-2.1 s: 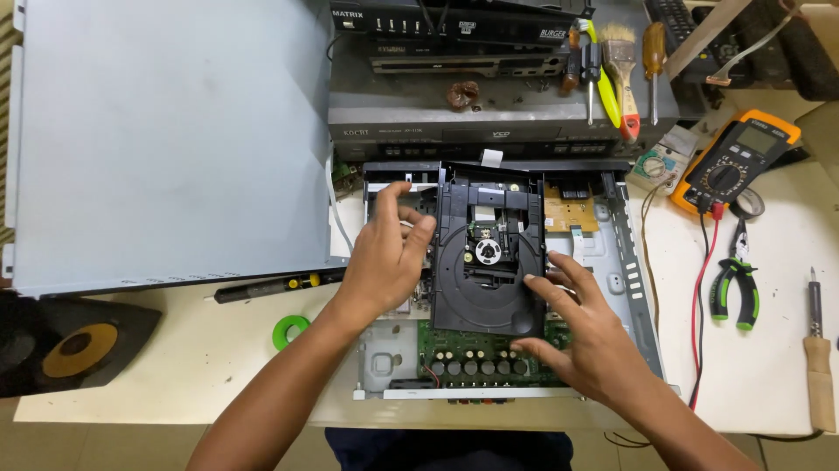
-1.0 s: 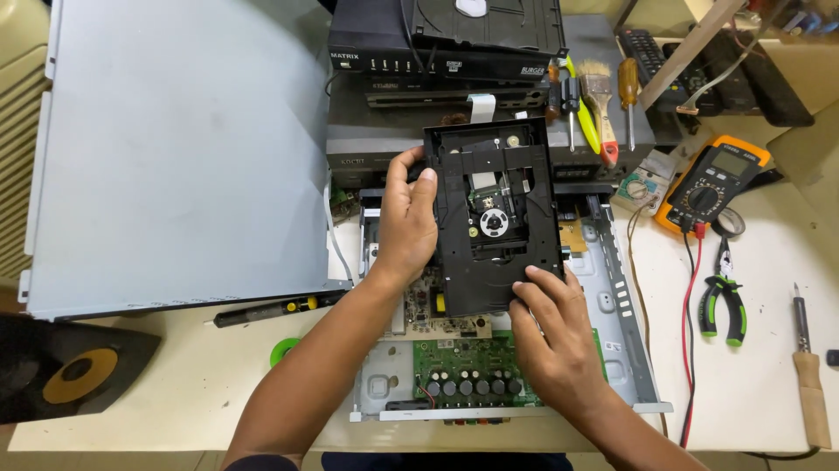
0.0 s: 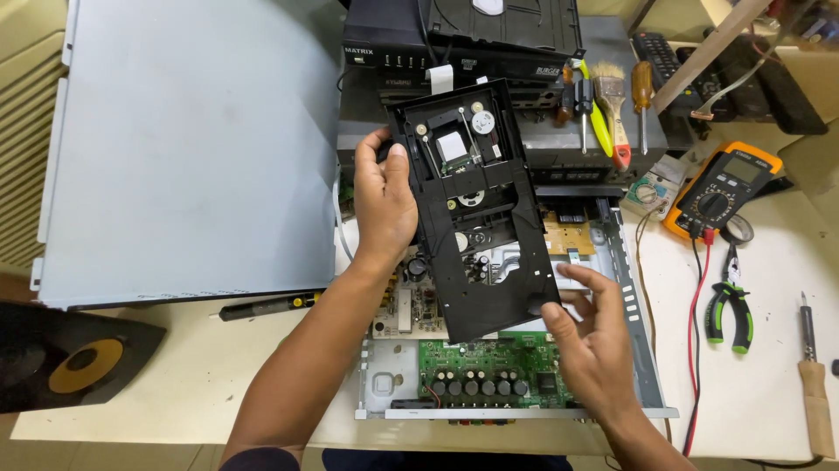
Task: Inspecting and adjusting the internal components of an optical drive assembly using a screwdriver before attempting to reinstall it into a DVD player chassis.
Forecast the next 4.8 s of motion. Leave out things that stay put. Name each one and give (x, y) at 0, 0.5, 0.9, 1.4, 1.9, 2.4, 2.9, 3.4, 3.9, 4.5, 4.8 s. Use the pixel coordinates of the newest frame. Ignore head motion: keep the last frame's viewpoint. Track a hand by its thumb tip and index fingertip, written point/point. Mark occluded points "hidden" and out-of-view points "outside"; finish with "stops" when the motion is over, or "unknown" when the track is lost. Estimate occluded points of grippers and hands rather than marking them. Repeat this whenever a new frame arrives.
black optical drive assembly: (476, 209) (481, 215) (488, 220) (491, 223) (487, 224) (493, 226) (496, 222) (514, 211) (527, 212) (515, 210) (520, 210)
left hand: (395, 149)/(393, 135) (404, 150)/(405, 137) (411, 149)/(412, 134) (412, 150)/(414, 132) (417, 140)/(419, 126) (424, 144)/(427, 122) (426, 144)/(421, 104) (438, 159)/(416, 120) (461, 170)/(474, 138) (441, 161)/(464, 158) (445, 166)/(465, 140)
right hand: (551, 306)/(566, 269) (542, 314)/(542, 287) (537, 327)/(537, 284) (542, 284)/(527, 266) (535, 302)/(524, 262) (537, 290)/(533, 293) (541, 284)/(547, 301) (563, 268)/(575, 259) (570, 267)/(583, 256) (561, 278)/(585, 242) (566, 274)/(582, 252)

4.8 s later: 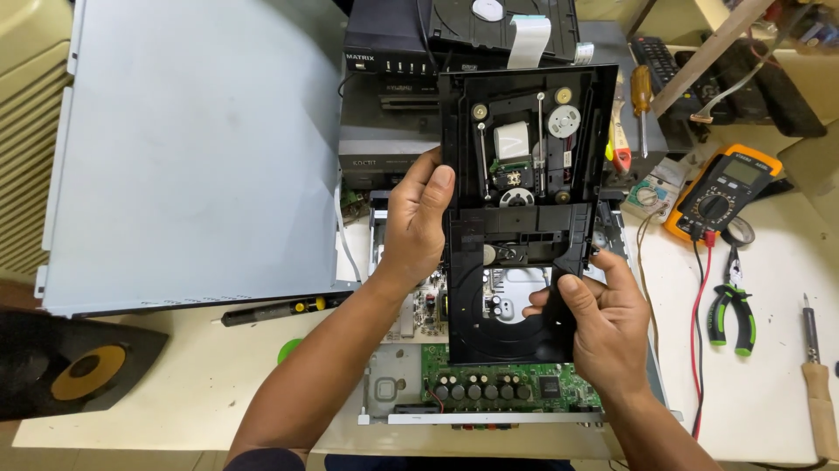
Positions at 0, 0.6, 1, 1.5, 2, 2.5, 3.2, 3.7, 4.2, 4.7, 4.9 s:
black optical drive assembly: (520, 215) (526, 213) (529, 213) (509, 203) (512, 204) (512, 203) (512, 203) (515, 202) (524, 208) (537, 205) (534, 206)
left hand: (446, 171)/(466, 146) (453, 178)/(471, 149) (455, 181)/(474, 154) (434, 164)/(448, 173) (435, 166)/(452, 138) (468, 200)/(455, 144) (477, 197)/(460, 139) (482, 205)/(459, 142) (483, 212)/(464, 147) (498, 205)/(488, 151) (501, 214)/(487, 152)
right hand: (567, 278)/(583, 256) (572, 269)/(580, 267) (575, 268)/(578, 269) (506, 374)/(579, 232) (511, 356)/(567, 242) (506, 352)/(554, 249) (519, 341)/(552, 255) (563, 278)/(605, 209) (594, 257)/(603, 228) (592, 240)/(611, 229) (588, 245)/(611, 229)

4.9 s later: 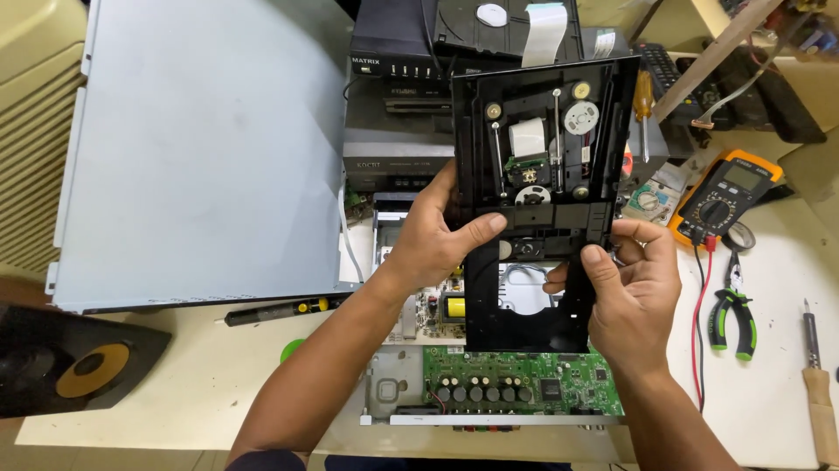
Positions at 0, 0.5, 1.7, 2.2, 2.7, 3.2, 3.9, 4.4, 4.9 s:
black optical drive assembly: (536, 209) (544, 210) (553, 217) (554, 214) (553, 214) (564, 205) (569, 209) (569, 200) (577, 201)
left hand: (503, 217)/(490, 156) (505, 223)/(496, 165) (507, 230)/(508, 171) (504, 230)/(499, 163) (493, 233)/(482, 156) (518, 259)/(489, 153) (514, 254)/(495, 157) (511, 243)/(483, 142) (516, 240)/(492, 147)
right hand: (589, 248)/(612, 232) (592, 249)/(618, 219) (611, 237)/(605, 229) (610, 238)/(603, 222) (610, 233)/(604, 238) (591, 249)/(616, 211) (601, 248)/(632, 245) (606, 248)/(631, 217) (610, 247)/(636, 235)

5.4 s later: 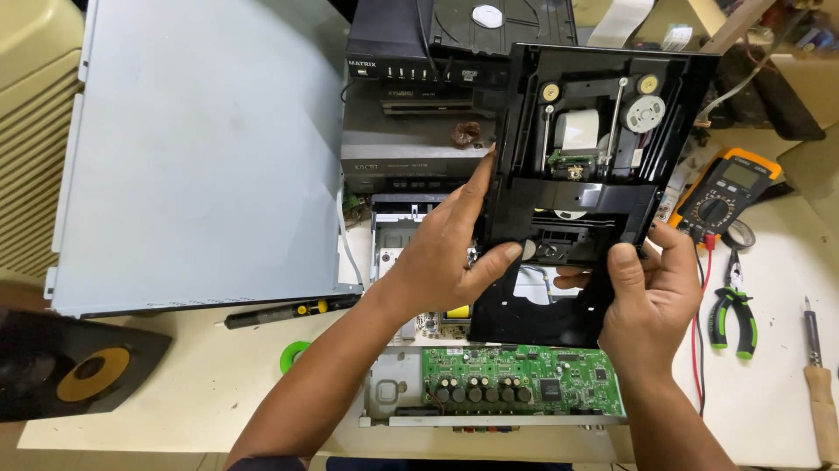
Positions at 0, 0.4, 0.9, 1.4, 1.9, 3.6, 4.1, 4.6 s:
black optical drive assembly: (574, 200) (561, 210) (560, 215) (553, 219) (557, 214) (560, 221) (554, 225) (548, 245)
left hand: (518, 246)/(492, 150) (508, 217)/(509, 192) (510, 237)/(515, 194) (508, 222)/(509, 188) (514, 263)/(485, 159) unknown
right hand: (621, 245)/(631, 229) (610, 231)/(600, 228) (592, 241)/(597, 214) (595, 243)/(594, 216) (575, 266)/(598, 221) (594, 255)/(612, 218) (598, 259)/(611, 225) (586, 280)/(589, 248)

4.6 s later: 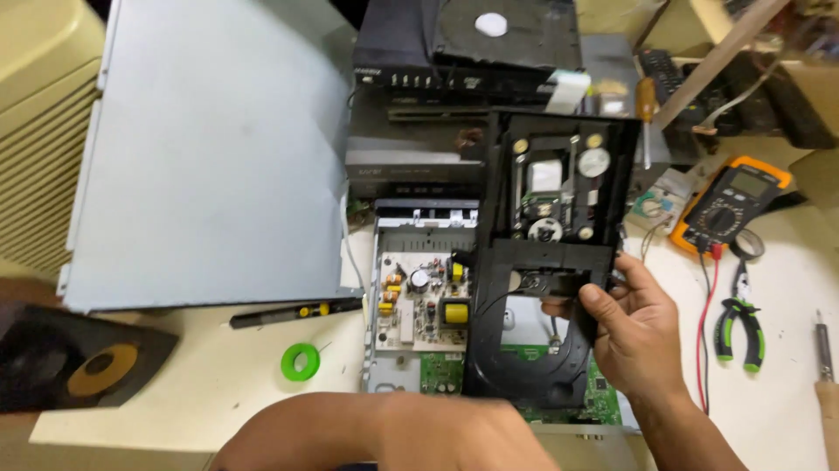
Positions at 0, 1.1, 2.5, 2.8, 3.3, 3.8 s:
black optical drive assembly: (547, 254) (509, 262) (488, 266) stops
left hand: outside (471, 258)/(452, 214) (451, 252)/(458, 231) (459, 267)/(462, 241) (456, 270)/(459, 244) (450, 275)/(456, 246)
right hand: (584, 288)/(589, 256) (553, 276)/(557, 255) (511, 252)/(507, 219) (510, 266)/(505, 235) (502, 269)/(508, 246) (501, 272)/(506, 242)

